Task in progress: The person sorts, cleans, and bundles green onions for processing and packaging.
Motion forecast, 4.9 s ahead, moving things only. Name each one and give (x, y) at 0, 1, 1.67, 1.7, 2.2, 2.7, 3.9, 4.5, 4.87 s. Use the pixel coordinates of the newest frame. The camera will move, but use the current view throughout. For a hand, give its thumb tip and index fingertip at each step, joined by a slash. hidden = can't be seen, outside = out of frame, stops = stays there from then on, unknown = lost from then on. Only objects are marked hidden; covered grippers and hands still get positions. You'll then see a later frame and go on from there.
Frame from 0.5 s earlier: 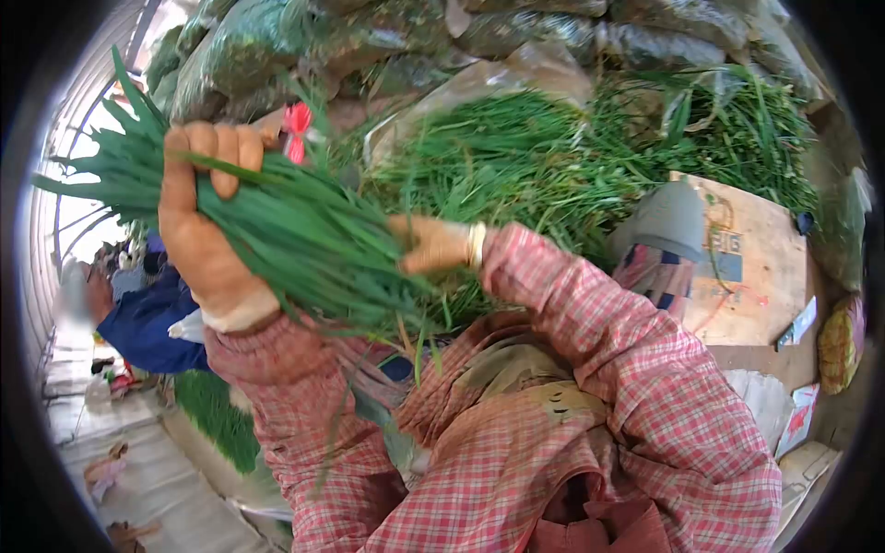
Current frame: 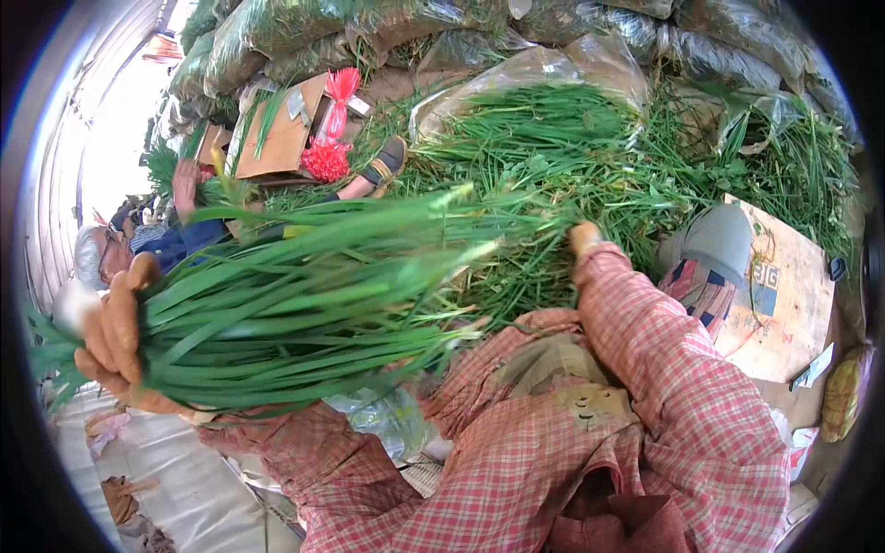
bunch of green onions: (283, 307) (369, 297) (381, 300) (385, 301) (373, 312) (368, 258) (414, 324) (400, 330) (397, 325)
left hand: (81, 346)/(112, 367) (270, 365)/(280, 353) (272, 379)/(294, 380) (273, 378)/(294, 379) (267, 369)/(287, 376) (167, 315)/(201, 337) (283, 351)/(297, 355) (308, 380)/(315, 371) (301, 390)/(313, 389)
right hand: (554, 239)/(554, 231) (647, 147)/(639, 154) (500, 261)/(500, 249) (523, 247)/(519, 235) (423, 278)/(431, 235) (583, 192)/(582, 186) (601, 250)/(596, 264) (524, 288)/(519, 287) (456, 263)/(472, 230)

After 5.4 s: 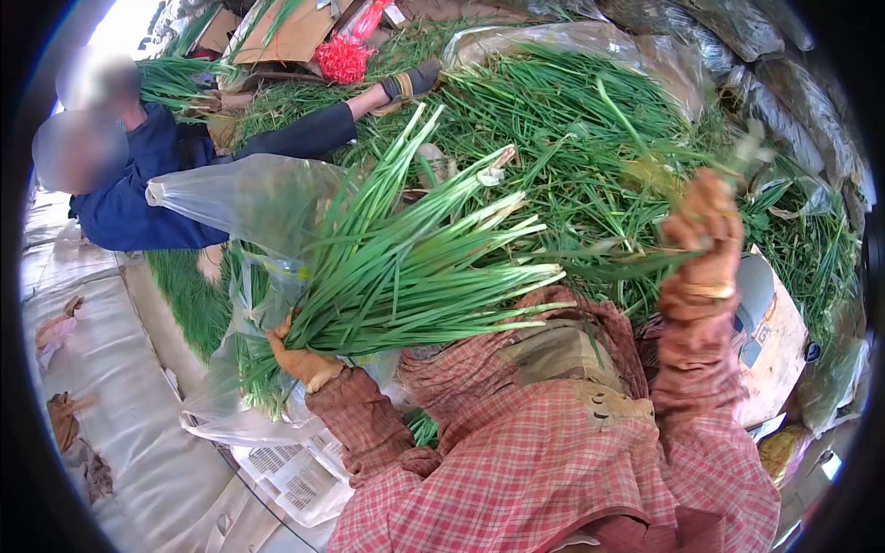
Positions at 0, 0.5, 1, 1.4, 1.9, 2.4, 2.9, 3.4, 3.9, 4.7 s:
bunch of green onions: (394, 270) (394, 264) (394, 278) (376, 286) (376, 285) (415, 270) (424, 266) (426, 268) (418, 276) (424, 267)
left hand: (269, 333)/(284, 331) (256, 315)/(277, 330) (255, 318)/(275, 334) (254, 319)/(272, 318) (261, 311)/(278, 311) (284, 315)/(297, 323) (302, 333)/(320, 326) (313, 329)/(329, 327) (292, 339)/(307, 332) (296, 328)/(311, 327)
right hand: (708, 191)/(707, 202) (439, 167)/(466, 154) (643, 161)/(638, 150) (448, 226)/(442, 187) (406, 220)/(394, 211) (573, 63)/(580, 73) (521, 170)/(524, 153) (680, 130)/(676, 134) (528, 209)/(541, 207) (505, 119)/(498, 119)

